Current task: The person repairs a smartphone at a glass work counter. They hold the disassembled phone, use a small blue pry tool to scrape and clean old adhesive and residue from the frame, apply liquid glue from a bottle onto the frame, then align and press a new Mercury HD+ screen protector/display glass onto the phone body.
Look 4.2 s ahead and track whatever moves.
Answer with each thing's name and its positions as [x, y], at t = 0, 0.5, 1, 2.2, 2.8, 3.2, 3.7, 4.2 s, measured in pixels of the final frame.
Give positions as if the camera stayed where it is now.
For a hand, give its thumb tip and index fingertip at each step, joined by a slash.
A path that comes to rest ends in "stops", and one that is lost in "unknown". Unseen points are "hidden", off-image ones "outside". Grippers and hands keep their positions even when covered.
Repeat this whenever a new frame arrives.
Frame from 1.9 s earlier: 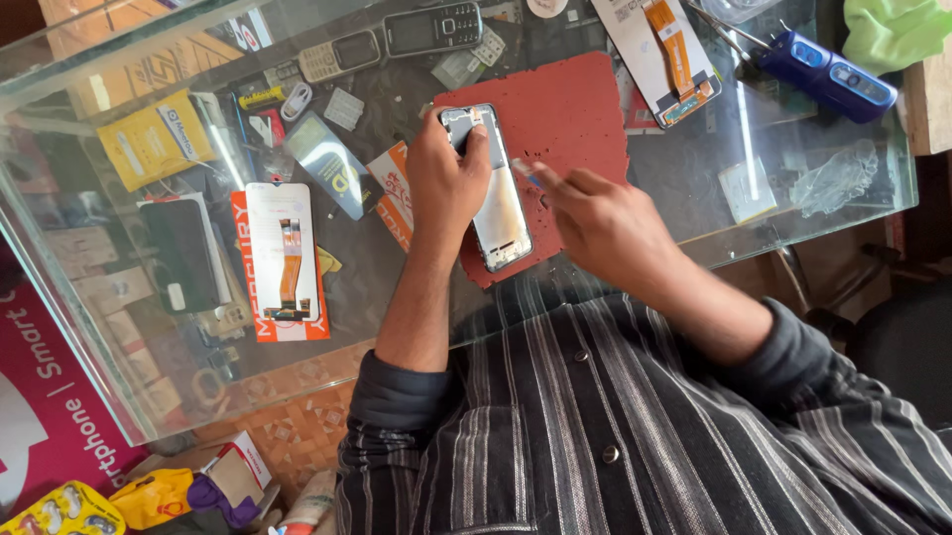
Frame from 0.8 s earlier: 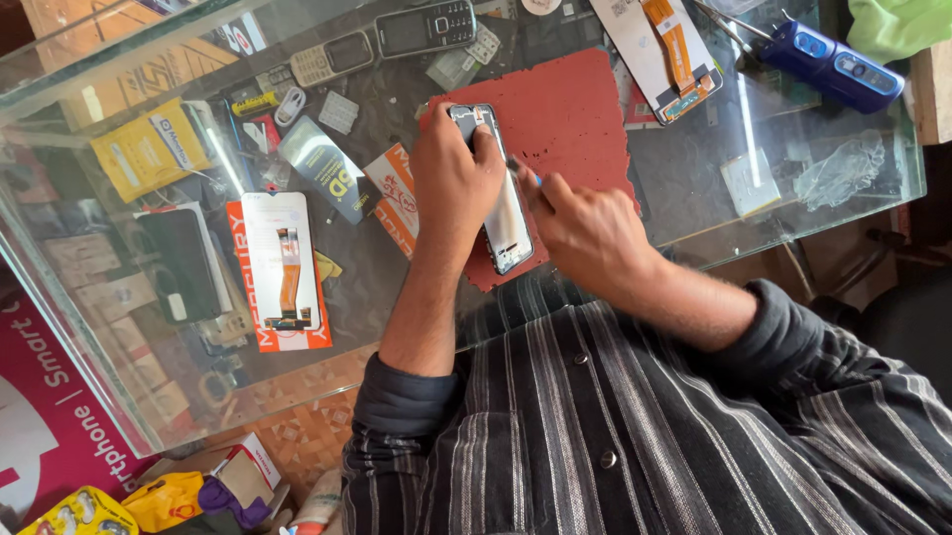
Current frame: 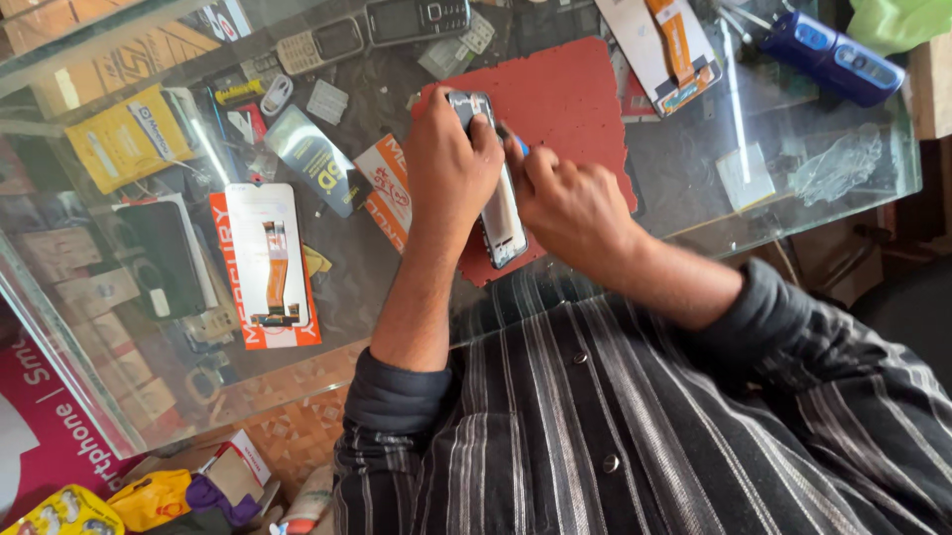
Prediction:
blue double-ended pry tool: [527, 158] [535, 181] [533, 186] [532, 154] [532, 181] [536, 196] hidden hidden
right hand: [539, 199]/[523, 147] [544, 207]/[517, 154] [542, 221]/[521, 162] [546, 177]/[525, 124] [533, 200]/[524, 157] [544, 204]/[518, 159] [521, 159]/[494, 102] [564, 235]/[525, 183]

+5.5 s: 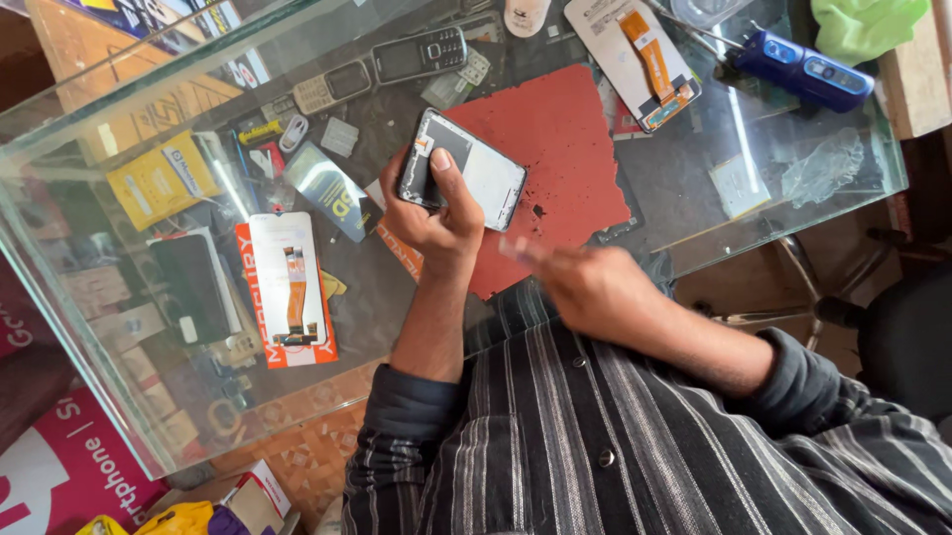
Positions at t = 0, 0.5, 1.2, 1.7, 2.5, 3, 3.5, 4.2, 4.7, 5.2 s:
disassembled smartphone frame: [464, 169] [467, 181] [448, 195] [473, 191] [472, 192] [471, 191] [458, 189] [460, 183] [453, 203] [449, 203]
blue double-ended pry tool: [546, 265] [558, 204] [539, 201] [506, 171] [539, 204] [561, 225] [549, 227] [564, 246] [574, 259] [570, 277]
left hand: [440, 151]/[416, 141] [448, 163]/[430, 156] [437, 240]/[393, 224] [496, 229]/[464, 223] [500, 217]/[455, 184] [494, 229]/[449, 192] [488, 227]/[436, 190] [490, 217]/[441, 179] [494, 238]/[433, 209] [490, 241]/[427, 212]
right hand: [553, 270]/[518, 232] [560, 234]/[539, 198] [532, 204]/[506, 163] [497, 174]/[463, 139] [513, 162]/[483, 126] [584, 246]/[547, 206] [560, 241]/[527, 200] [539, 221]/[510, 184] [587, 280]/[559, 239] [571, 276]/[550, 253]

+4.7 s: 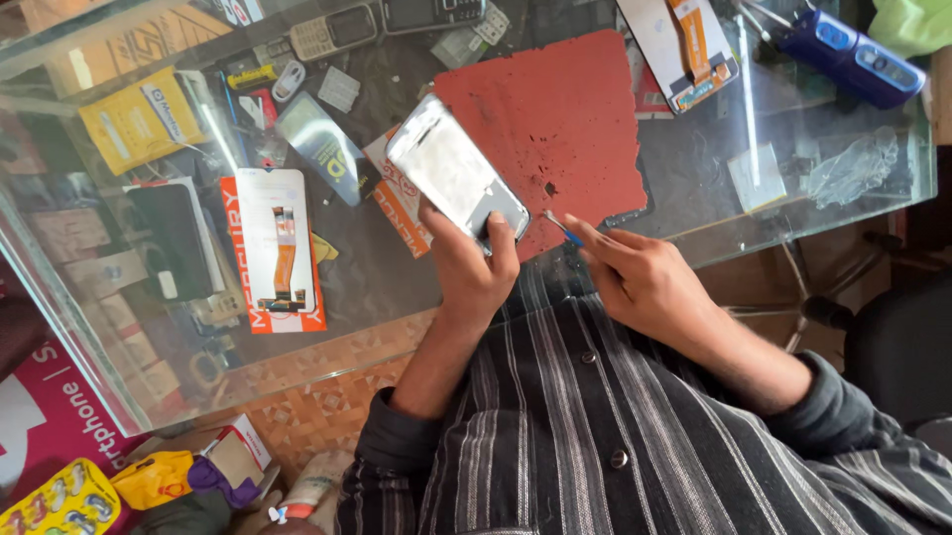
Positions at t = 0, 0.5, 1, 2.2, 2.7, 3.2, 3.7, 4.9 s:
disassembled smartphone frame: [457, 172] [452, 172] [471, 176] [466, 176] [458, 180] [472, 181] stops
blue double-ended pry tool: [582, 244] [575, 263] [605, 141] stops
metal tweezers: [750, 19] [750, 19] hidden hidden [593, 138] [537, 127] [517, 122] [514, 145]
blue electric rotary tool: [854, 58] [854, 58] [854, 58] [804, 86] [834, 69] stops
left hand: [497, 214]/[435, 178] [492, 217]/[428, 180] [493, 212]/[452, 164] [488, 212]/[447, 163] [479, 212]/[434, 165] [495, 214]/[447, 172] [504, 219]/[459, 164] [499, 211]/[461, 166]
right hand: [590, 266]/[565, 220] [575, 260]/[555, 235] [715, 65]/[729, 54] [884, 1]/outside [571, 154]/[561, 113] [527, 130]/[523, 121] [514, 122]/[500, 109] [495, 134]/[489, 120]

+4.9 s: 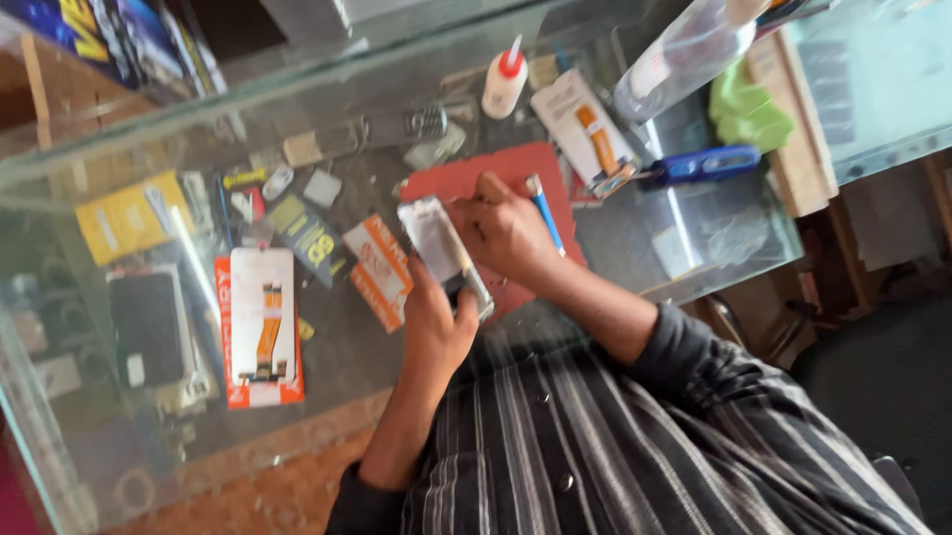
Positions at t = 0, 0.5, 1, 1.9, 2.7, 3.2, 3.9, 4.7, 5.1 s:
disassembled smartphone frame: [445, 259] [447, 256] [445, 257] [447, 259] [448, 258] [448, 257] [430, 245] [437, 243] [439, 238]
blue double-ended pry tool: [547, 217] [547, 217] [547, 217] [547, 217] [547, 217] [547, 217] [547, 217] [548, 302] [528, 282]
metal tweezers: [476, 226] [506, 276] [524, 315] [495, 221] [476, 209] [482, 228] [629, 178] [636, 193] [636, 193]
right hand: [459, 220]/[454, 208] [503, 271]/[488, 259] [524, 315]/[501, 297] [507, 228]/[489, 209] [472, 209]/[461, 200] [484, 232]/[473, 224] [636, 189]/[626, 160] [539, 306]/[522, 286] [525, 289]/[493, 256]

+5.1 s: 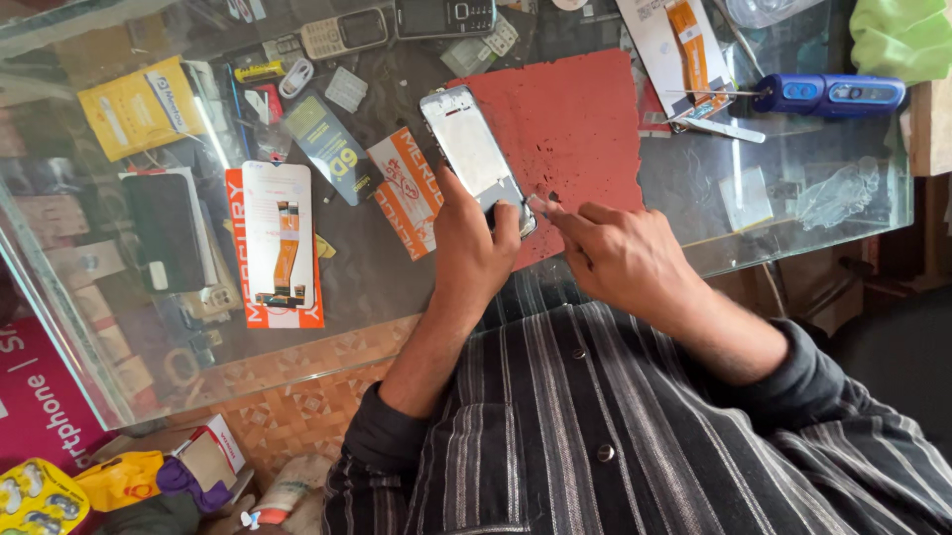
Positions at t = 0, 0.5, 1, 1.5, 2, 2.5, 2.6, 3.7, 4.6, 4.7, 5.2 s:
disassembled smartphone frame: [474, 162] [476, 160] [477, 158] [477, 159] [477, 159] [477, 152] [476, 150] [433, 190] [454, 184] [456, 181] [466, 179]
blue double-ended pry tool: [573, 227] [553, 224] [550, 221] [550, 218] [557, 235] [554, 210] [556, 217] hidden [623, 197] [601, 217] [598, 225]
left hand: [501, 198]/[462, 164] [501, 201]/[462, 163] [502, 199]/[456, 147] [501, 198]/[461, 148] [499, 199]/[465, 159] [497, 185]/[464, 144] [496, 185]/[464, 143] [475, 224]/[400, 207] [497, 214]/[431, 192] [499, 214]/[435, 192] [508, 212]/[441, 190]
right hand: [566, 231]/[534, 190] [568, 248]/[539, 200] [560, 254]/[540, 204] [555, 246]/[534, 195] [559, 263]/[535, 209] [565, 235]/[534, 181] [567, 237]/[535, 184] [566, 276]/[544, 262] [577, 205]/[592, 182] [566, 221]/[572, 201] [555, 226]/[557, 208]

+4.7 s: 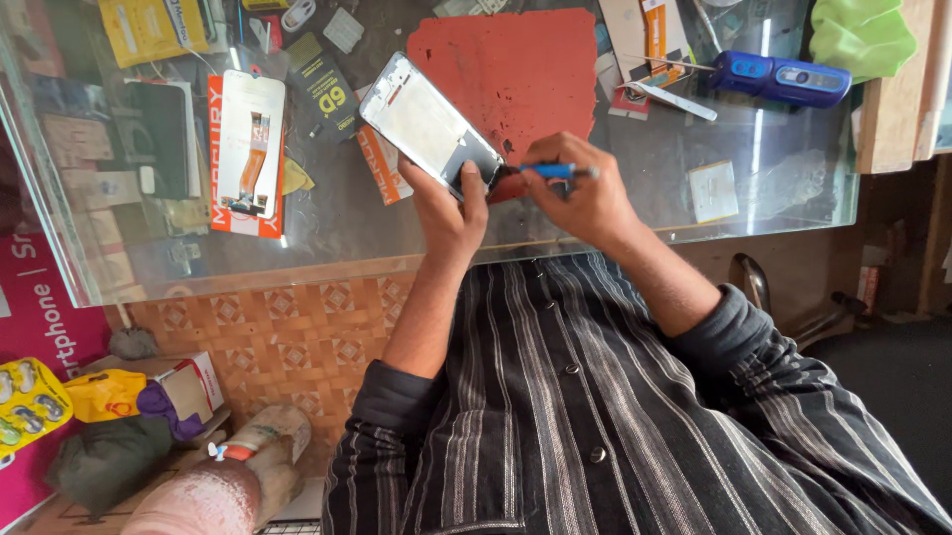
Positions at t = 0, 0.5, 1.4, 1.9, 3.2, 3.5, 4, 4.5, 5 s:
disassembled smartphone frame: [431, 128] [440, 127] [471, 134] [473, 137] [459, 134] [463, 134] [449, 116] [458, 183] [473, 180]
blue double-ended pry tool: [550, 171] [544, 173] [528, 98] [463, 77] [568, 223] [571, 214] [656, 168] [607, 146] [512, 113]
left hand: [468, 166]/[411, 136] [476, 165]/[415, 134] [487, 171]/[445, 110] [486, 170]/[435, 102] [479, 178]/[440, 127] [486, 176]/[447, 129] [435, 150]/[387, 85] [453, 120]/[447, 128] [466, 129]/[452, 120]
right hand: [527, 179]/[534, 160] [513, 179]/[516, 161] [503, 109]/[510, 99] [448, 77]/[450, 60] [526, 223]/[523, 220] [538, 214]/[532, 215] [626, 159]/[619, 153] [580, 146]/[574, 132] [492, 119]/[497, 97]

